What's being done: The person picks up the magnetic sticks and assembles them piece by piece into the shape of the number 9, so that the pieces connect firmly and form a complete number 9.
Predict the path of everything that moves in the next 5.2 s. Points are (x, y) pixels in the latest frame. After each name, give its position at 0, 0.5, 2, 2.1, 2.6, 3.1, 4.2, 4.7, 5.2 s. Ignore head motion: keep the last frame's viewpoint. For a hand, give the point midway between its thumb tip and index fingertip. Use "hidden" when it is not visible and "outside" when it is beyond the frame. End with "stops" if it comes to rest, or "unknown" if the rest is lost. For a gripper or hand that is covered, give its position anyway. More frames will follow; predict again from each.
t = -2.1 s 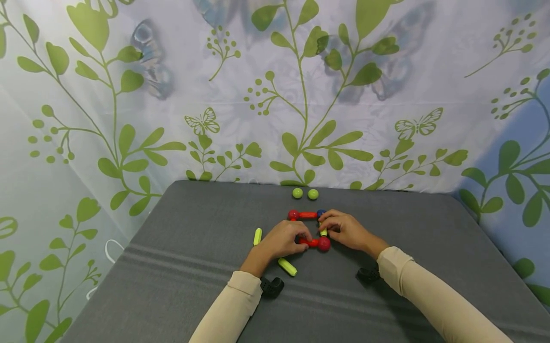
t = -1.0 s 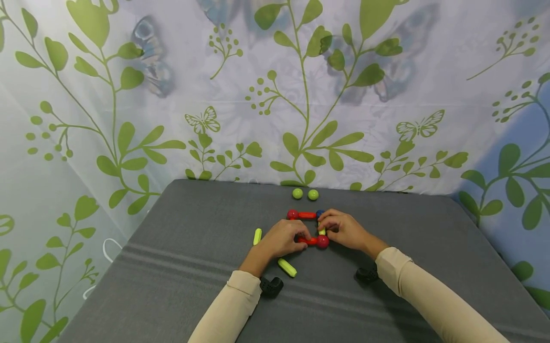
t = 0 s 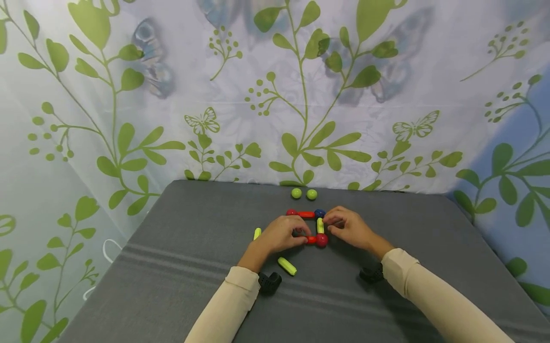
yellow-green magnetic stick: (287, 266) (287, 266) (293, 266) (298, 267) (312, 262) (312, 263) (312, 262) (310, 263) (310, 268)
left hand: (313, 239) (315, 233) (303, 230) (303, 230) (311, 233) (308, 234) (309, 238) stops
right hand: (329, 226) (312, 253) (297, 271) (302, 271) (315, 272) (313, 263) (314, 269) (314, 269) (313, 275)

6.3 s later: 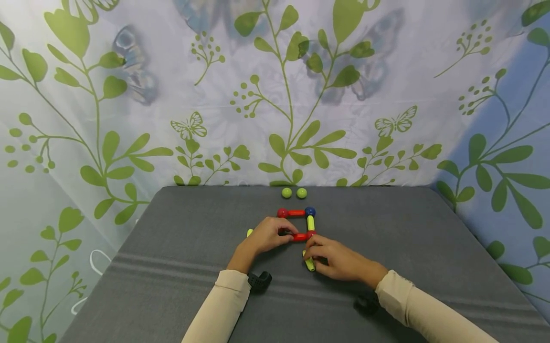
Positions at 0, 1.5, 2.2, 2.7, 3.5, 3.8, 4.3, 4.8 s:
yellow-green magnetic stick: (308, 260) (310, 255) (315, 248) stops
left hand: (299, 237) (299, 237) (300, 238) (300, 238) (300, 238) (296, 235) (285, 232) (299, 237)
right hand: (313, 264) (315, 258) (321, 252) (320, 251) (320, 246) (319, 231) (314, 216) (306, 195)

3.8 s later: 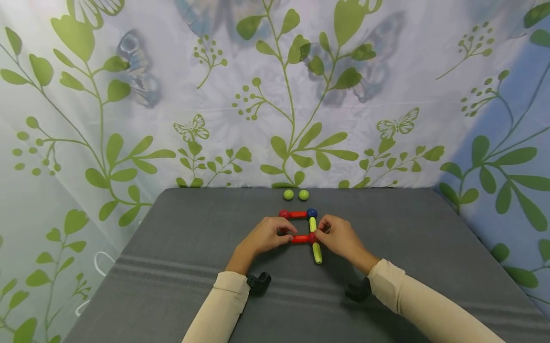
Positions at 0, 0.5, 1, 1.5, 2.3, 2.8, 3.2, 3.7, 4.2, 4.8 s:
green magnetic ball: (303, 195) (303, 195) (303, 195) (303, 194) (304, 192) (308, 193) (323, 198) (329, 224) (323, 249) (324, 259)
left hand: (298, 237) (287, 233) (301, 238) (304, 240) (304, 239) (303, 239) (301, 237) (302, 237) (315, 236) (320, 248)
right hand: (321, 233) (316, 218) (308, 197) (309, 196) (309, 194) (312, 196) (327, 200) (334, 226) (328, 252) (328, 263)

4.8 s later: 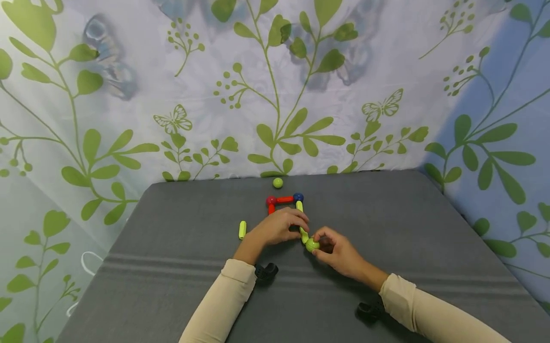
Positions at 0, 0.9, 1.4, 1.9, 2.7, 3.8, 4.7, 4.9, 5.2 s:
yellow-green magnetic stick: (242, 230) (242, 230) (242, 230) (242, 230) (242, 230) (244, 231) (270, 239) (273, 242) (278, 245)
green magnetic ball: (312, 246) (312, 248) (312, 248) (308, 249) (304, 249) (302, 249) stops
left hand: (309, 235) (310, 240) (310, 239) (307, 238) (303, 235) (248, 232) (279, 243) (282, 246) (285, 249)
right hand: (317, 250) (316, 251) (316, 251) (314, 251) (310, 242) (305, 250) (305, 252) stops

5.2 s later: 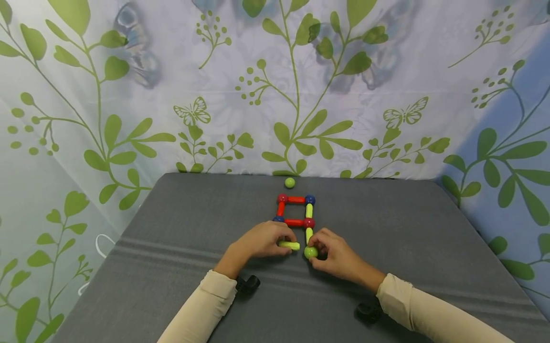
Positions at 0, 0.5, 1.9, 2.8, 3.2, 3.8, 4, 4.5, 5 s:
green magnetic ball: (290, 183) (290, 183) (290, 183) (290, 183) (291, 182) (291, 182) (291, 182) (284, 182) (277, 197)
left hand: (297, 250) (297, 252) (295, 249) (283, 191) (294, 185) (296, 184) (296, 184) (289, 184) (278, 199)
right hand: (313, 256) (310, 253) (307, 244) (297, 249) stops

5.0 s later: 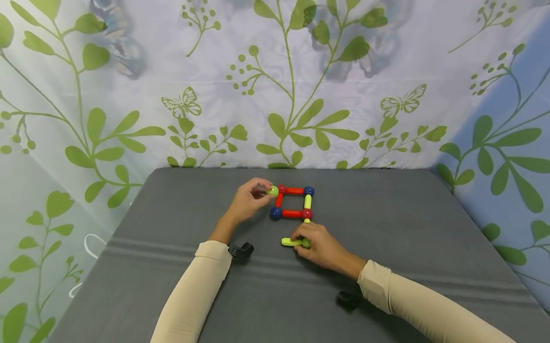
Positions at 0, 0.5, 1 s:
green magnetic ball: (273, 191) (271, 224) (275, 236)
left hand: (274, 194) (271, 227) (276, 238)

